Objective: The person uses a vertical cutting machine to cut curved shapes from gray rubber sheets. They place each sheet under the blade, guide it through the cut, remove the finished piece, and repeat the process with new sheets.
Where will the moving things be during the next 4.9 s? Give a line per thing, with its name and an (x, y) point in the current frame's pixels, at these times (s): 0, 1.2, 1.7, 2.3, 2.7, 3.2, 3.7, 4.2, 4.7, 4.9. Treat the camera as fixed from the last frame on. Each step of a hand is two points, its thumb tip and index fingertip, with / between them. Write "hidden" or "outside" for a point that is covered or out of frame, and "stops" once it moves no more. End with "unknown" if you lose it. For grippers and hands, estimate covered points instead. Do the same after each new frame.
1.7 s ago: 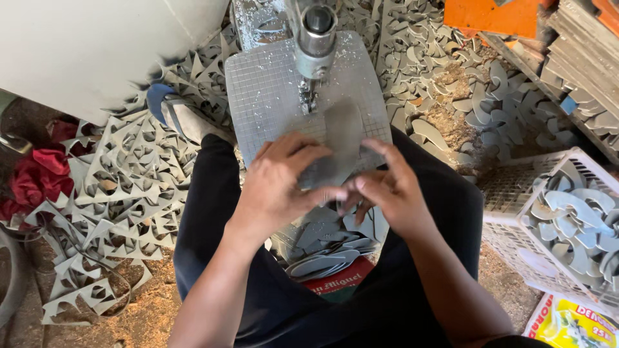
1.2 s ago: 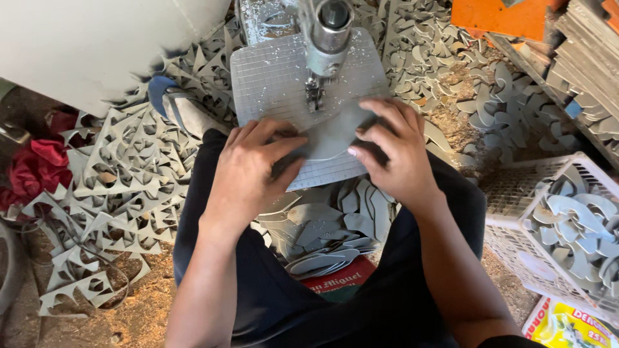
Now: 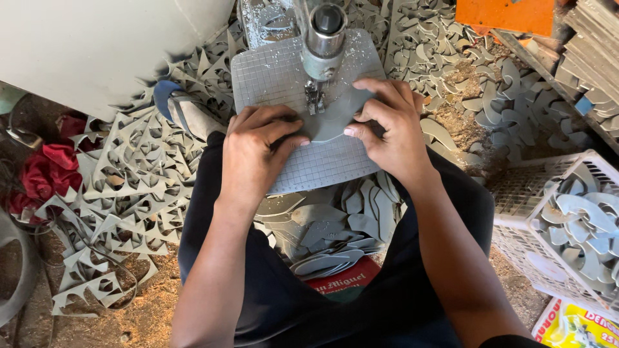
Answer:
curved gray rubber sheet: (326, 121) (321, 115) (319, 117) (321, 117) (318, 114) stops
left hand: (304, 143)/(298, 124) (294, 126)/(289, 99) (312, 137)/(273, 94) (338, 140)/(277, 80) (330, 145)/(283, 68) (320, 134)/(292, 62) (314, 130)/(296, 73) (317, 143)/(297, 98) (321, 148)/(299, 93) (321, 147)/(299, 91)
right hand: (345, 130)/(365, 123) (337, 132)/(357, 127) (329, 130)/(352, 112) (346, 146)/(360, 115) (336, 150)/(359, 121) (321, 152)/(354, 130) (316, 149)/(349, 131) (311, 150)/(346, 128) (326, 148)/(346, 91) (326, 147)/(342, 89)

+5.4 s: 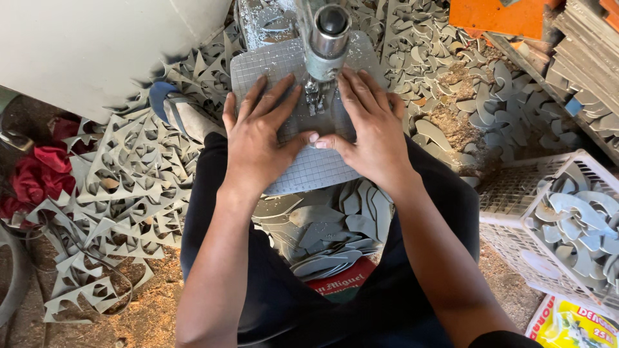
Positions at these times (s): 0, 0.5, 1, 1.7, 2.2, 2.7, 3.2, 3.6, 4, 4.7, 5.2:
curved gray rubber sheet: (315, 108) (315, 104) (315, 101) (318, 99) (318, 97) (316, 95) (314, 92) (313, 90) (309, 83) (279, 74) (307, 156)
left hand: (316, 142)/(298, 88) (307, 134)/(297, 89) (301, 125)/(297, 88) (297, 121)/(297, 107) (307, 129)/(297, 107) (306, 122)/(299, 95) (307, 118)/(298, 92) (306, 114)/(298, 87) (302, 101)/(297, 77) (283, 130)/(272, 111) (303, 177)/(301, 166)
right hand: (316, 146)/(344, 80) (310, 143)/(344, 77) (303, 138)/(346, 73) (301, 132)/(341, 69) (330, 132)/(345, 72) (333, 125)/(349, 79) (335, 117)/(348, 72) (336, 115)/(349, 73) (334, 108)/(351, 64) (405, 115)/(404, 106) (364, 209)/(342, 191)

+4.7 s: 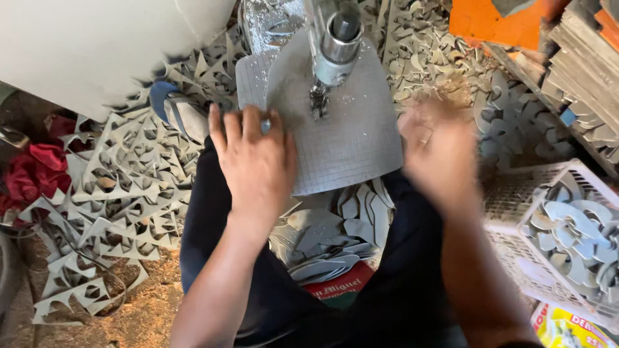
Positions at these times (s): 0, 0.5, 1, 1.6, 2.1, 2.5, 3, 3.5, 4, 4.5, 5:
curved gray rubber sheet: (283, 77) (310, 159) hidden hidden hidden hidden hidden hidden hidden hidden hidden
curved gray rubber sheet: hidden hidden hidden hidden (332, 149) (334, 151) (331, 140) (331, 139) (330, 138) (328, 135) (326, 132)
left hand: (286, 133)/(275, 114) (306, 180)/(303, 169) (293, 136)/(292, 131) (294, 131)/(288, 128) (318, 168)/(303, 136) (310, 159)/(296, 142) (320, 159)/(301, 135) (319, 155)/(303, 131) (317, 151)/(302, 128) (314, 147)/(302, 122) (311, 142)/(302, 116)
right hand: (407, 121)/(406, 112) (364, 213)/(344, 195) (396, 198)/(395, 183) (308, 216)/(306, 212) (357, 160)/(343, 150) (358, 172)/(365, 150) (352, 167)/(351, 140) (351, 164)/(352, 136) (347, 160)/(352, 135) (344, 158)/(349, 134) (341, 156)/(349, 133)

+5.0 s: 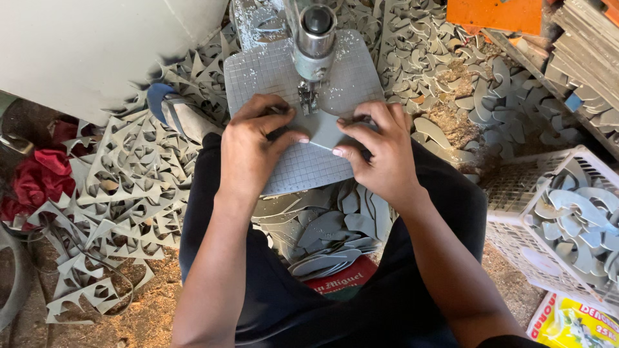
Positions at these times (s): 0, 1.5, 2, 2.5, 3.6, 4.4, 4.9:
curved gray rubber sheet: (318, 128) (308, 117) (309, 117) (308, 114) (311, 113) (316, 119) (316, 117)
left hand: (304, 138)/(293, 112) (293, 126)/(292, 89) (311, 133)/(287, 90) (309, 130)/(289, 85) (305, 123)/(298, 76) (329, 162)/(293, 112) (328, 161)/(294, 109)
right hand: (334, 151)/(342, 127) (318, 145)/(331, 121) (315, 141)/(331, 120) (311, 137)/(331, 118) (311, 148)/(330, 120) (334, 170)/(340, 122) (328, 171)/(338, 122)

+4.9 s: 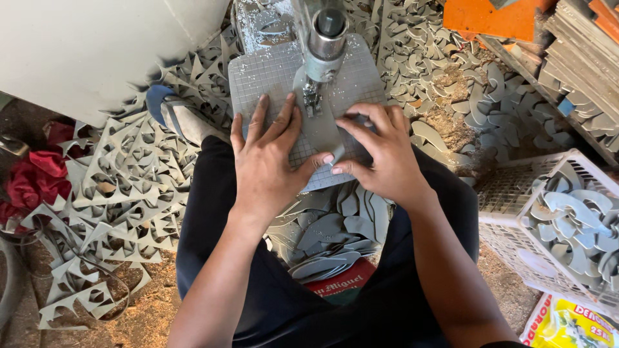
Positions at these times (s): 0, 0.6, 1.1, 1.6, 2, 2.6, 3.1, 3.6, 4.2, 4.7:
curved gray rubber sheet: (318, 119) (316, 117) (313, 114) (313, 112) (313, 112) (313, 110) (310, 109) (307, 106) (305, 102) (301, 97)
left hand: (330, 162)/(296, 111) (323, 159)/(295, 102) (312, 160)/(297, 98) (304, 153)/(298, 94) (296, 146)/(299, 96) (291, 132)/(298, 94) (307, 147)/(285, 110) (299, 136)/(284, 105) (291, 123)/(279, 99) (289, 114)/(274, 92)
right hand: (330, 173)/(340, 124) (321, 172)/(345, 108) (314, 174)/(339, 90) (301, 166)/(343, 89) (291, 160)/(342, 95) (284, 150)/(342, 97) (331, 148)/(348, 99) (331, 146)/(345, 103) (333, 151)/(344, 111) (335, 155)/(343, 118)

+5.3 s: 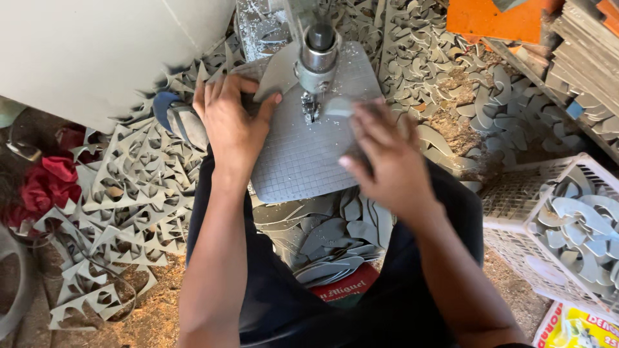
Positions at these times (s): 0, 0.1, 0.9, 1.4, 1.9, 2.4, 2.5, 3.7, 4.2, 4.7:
curved gray rubber sheet: (279, 71) (273, 71) (448, 127) (547, 125) hidden hidden hidden hidden hidden hidden
curved gray rubber sheet: hidden hidden hidden hidden hidden (330, 230) (337, 237) (372, 149) (337, 154) (327, 152)
left hand: (277, 99)/(255, 90) (270, 105)/(248, 101) (303, 156)/(290, 143) (280, 136)/(271, 133) (285, 130)/(278, 131) (285, 131)/(278, 131) (284, 132)/(278, 133) (317, 169)/(309, 148) (308, 183)/(305, 156) (310, 172)/(290, 146)
right hand: (345, 156)/(358, 116) (386, 112)/(400, 103) (492, 144)/(490, 149) (542, 138)/(526, 134) (312, 211)/(322, 196) (361, 217)/(354, 215) (397, 223)/(387, 223) (399, 173)/(392, 164) (364, 174)/(368, 149) (356, 175)/(358, 151)

